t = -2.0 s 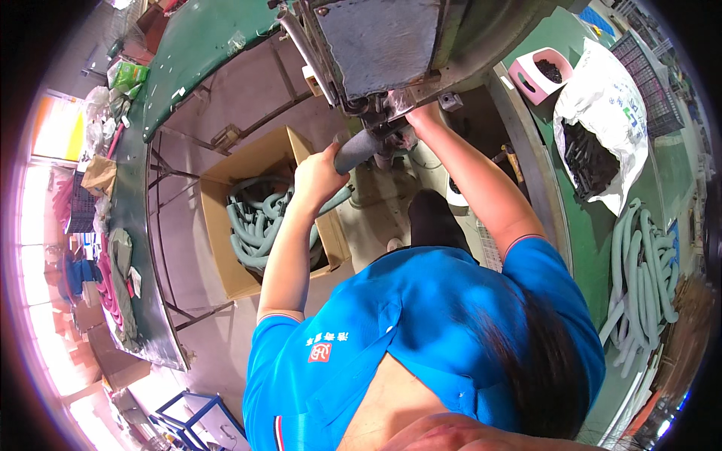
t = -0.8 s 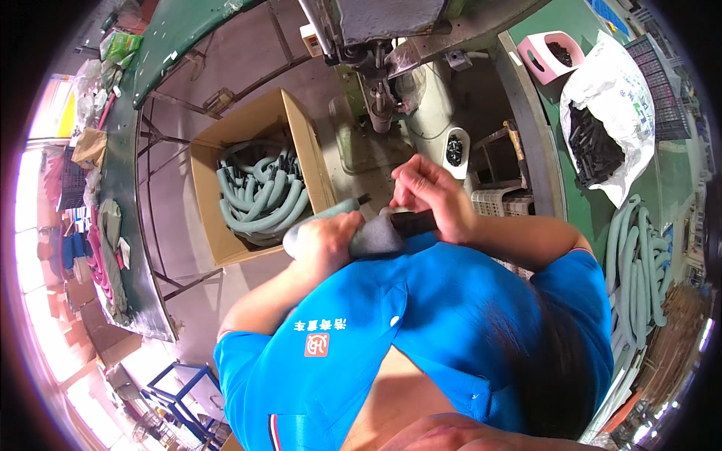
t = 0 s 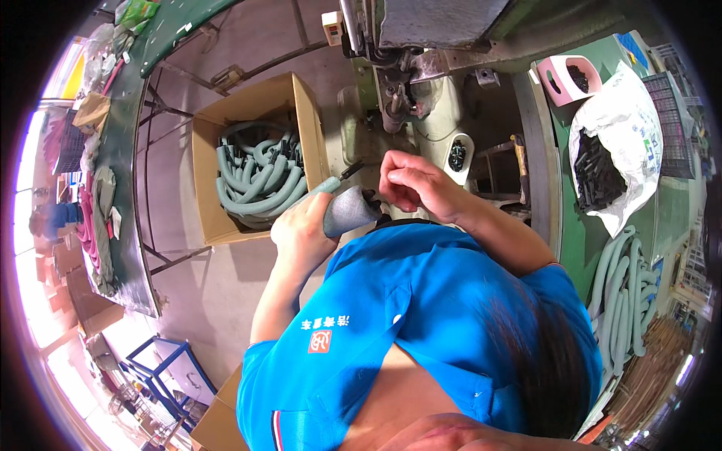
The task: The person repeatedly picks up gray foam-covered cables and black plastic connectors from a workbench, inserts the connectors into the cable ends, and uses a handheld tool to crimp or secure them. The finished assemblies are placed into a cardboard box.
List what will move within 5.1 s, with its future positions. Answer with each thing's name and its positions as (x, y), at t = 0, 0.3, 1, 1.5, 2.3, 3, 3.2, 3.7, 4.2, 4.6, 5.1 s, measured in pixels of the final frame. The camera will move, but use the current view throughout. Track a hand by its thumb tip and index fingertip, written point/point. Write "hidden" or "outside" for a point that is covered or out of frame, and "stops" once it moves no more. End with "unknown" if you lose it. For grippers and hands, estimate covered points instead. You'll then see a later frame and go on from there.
curved gray foam-covered bar: (287, 224) (279, 226) (260, 204) (208, 224) (260, 210) hidden hidden hidden hidden hidden hidden
curved gray foam-covered bar: hidden hidden hidden hidden hidden (629, 295) (629, 295) (622, 285) (601, 236) (562, 226) (545, 227)
left hand: (333, 222)/(329, 205) (332, 234)/(334, 211) (311, 233)/(309, 223) (213, 222)/(195, 216) (294, 223)/(282, 191) (342, 198)/(347, 176) (366, 181)/(374, 161) (509, 232)/(522, 216) (540, 210)/(558, 165) (490, 242)/(500, 203) (477, 236)/(484, 200)
right hand: (393, 173)/(392, 185) (385, 218)/(388, 219) (392, 249)/(417, 245) (461, 128)/(456, 121) (394, 84)/(387, 65) (578, 218)/(588, 220) (592, 286)/(605, 293) (597, 280)/(601, 286) (564, 213)/(562, 211) (574, 183)/(583, 189) (579, 186)/(579, 188)

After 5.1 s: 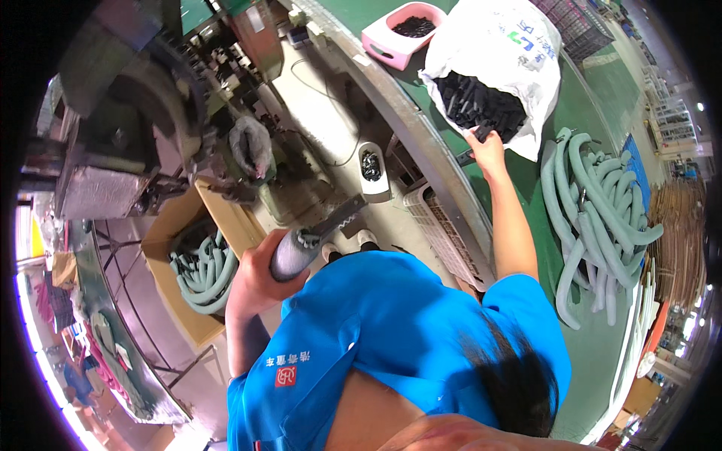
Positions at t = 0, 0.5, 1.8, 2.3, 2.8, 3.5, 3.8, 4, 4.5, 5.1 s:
curved gray foam-covered bar: (287, 258) (256, 243) (239, 274) (235, 299) (226, 282) (217, 281) (265, 270) (267, 278) (267, 279) (261, 283)
black plastic connector: (483, 132) (379, 174) (378, 192) (359, 203) (352, 234) (358, 242) (379, 228) (383, 243) (370, 250) (390, 263)
left hand: (307, 272)/(298, 236) (301, 262)/(285, 231) (321, 288)/(316, 258) (321, 275)/(308, 244) (326, 260)/(327, 251) (314, 278)/(324, 239) (314, 291)/(308, 262) (298, 305)/(292, 273) (310, 304)/(301, 278) (332, 310)/(327, 292)
right hand: (464, 133)/(468, 135) (377, 159)/(338, 171) (371, 190)/(352, 237) (340, 215)/(296, 217) (343, 245)/(313, 188) (339, 265)/(350, 258) (365, 252)/(361, 236) (376, 260)/(365, 235) (366, 275)/(348, 245) (384, 288)/(367, 268)

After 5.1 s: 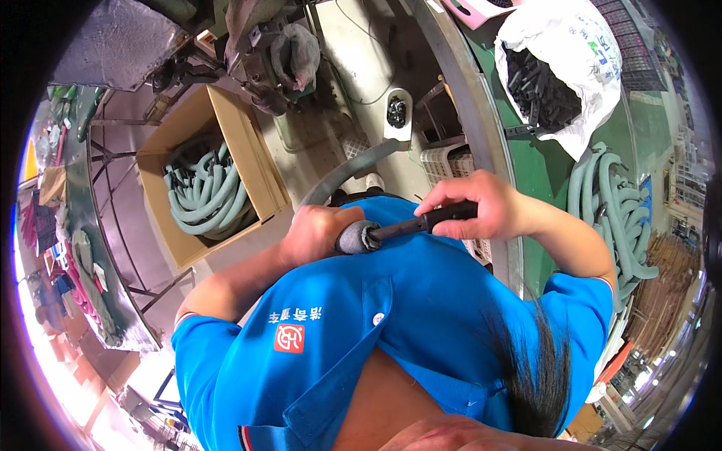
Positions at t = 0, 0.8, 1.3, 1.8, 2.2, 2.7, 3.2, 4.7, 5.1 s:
curved gray foam-covered bar: (310, 203) (305, 208) (298, 206) (295, 211) (311, 186) (388, 167) (495, 191) (550, 197) (544, 196)
black plastic connector: (452, 213) (453, 226) (447, 228) (433, 236) (420, 168) (492, 141) (531, 181) (533, 172) (525, 171)
left hand: (360, 251)/(359, 229) (367, 257)/(368, 236) (370, 254)/(367, 234) (368, 254)/(366, 234) (348, 223)/(346, 197) (475, 135)/(469, 149) (512, 168)/(518, 181) (524, 175)/(516, 178) (521, 179)/(511, 180)
right hand: (441, 238)/(424, 212) (444, 250)/(443, 226) (434, 250)/(440, 229) (424, 251)/(424, 238) (435, 197)/(407, 159) (315, 230)/(304, 204) (463, 242)/(450, 223) (575, 245)/(573, 230) (570, 242)/(567, 228)

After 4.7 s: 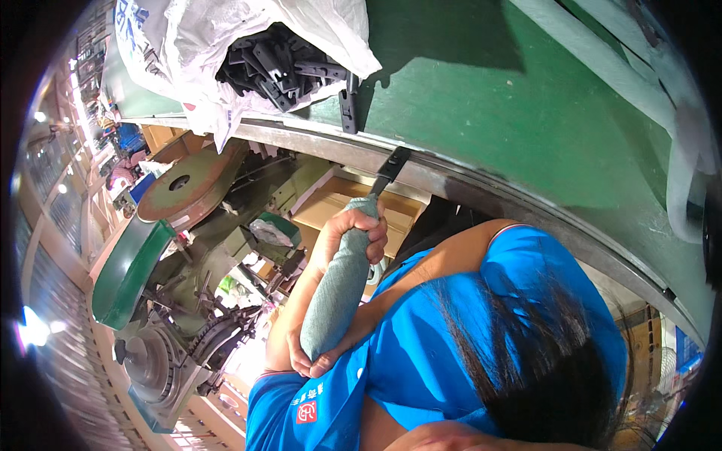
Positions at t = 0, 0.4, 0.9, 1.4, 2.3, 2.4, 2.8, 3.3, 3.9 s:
curved gray foam-covered bar: (332, 310) (338, 301) (343, 308) (327, 340) (329, 317) (334, 320) (334, 312) (329, 306) (335, 301)
black plastic connector: (394, 163) (396, 162) (383, 165) (339, 261) (376, 232) (386, 220) (403, 182) (399, 164) (399, 164)
left hand: (367, 218)/(379, 211) (373, 220)/(383, 213) (357, 240)/(379, 210) (312, 364)/(321, 341) (378, 232)/(390, 220) (384, 221)/(394, 208) (386, 207)/(391, 196) (382, 223)/(389, 204) (387, 217)/(392, 201)
right hand: (334, 383)/(318, 374) (339, 375)/(322, 368) (340, 349)/(329, 342) (361, 319)/(349, 307) (329, 377)/(314, 367) (333, 380)/(316, 372) (323, 391)/(314, 381) (316, 387)/(309, 375) (331, 377)/(325, 365)

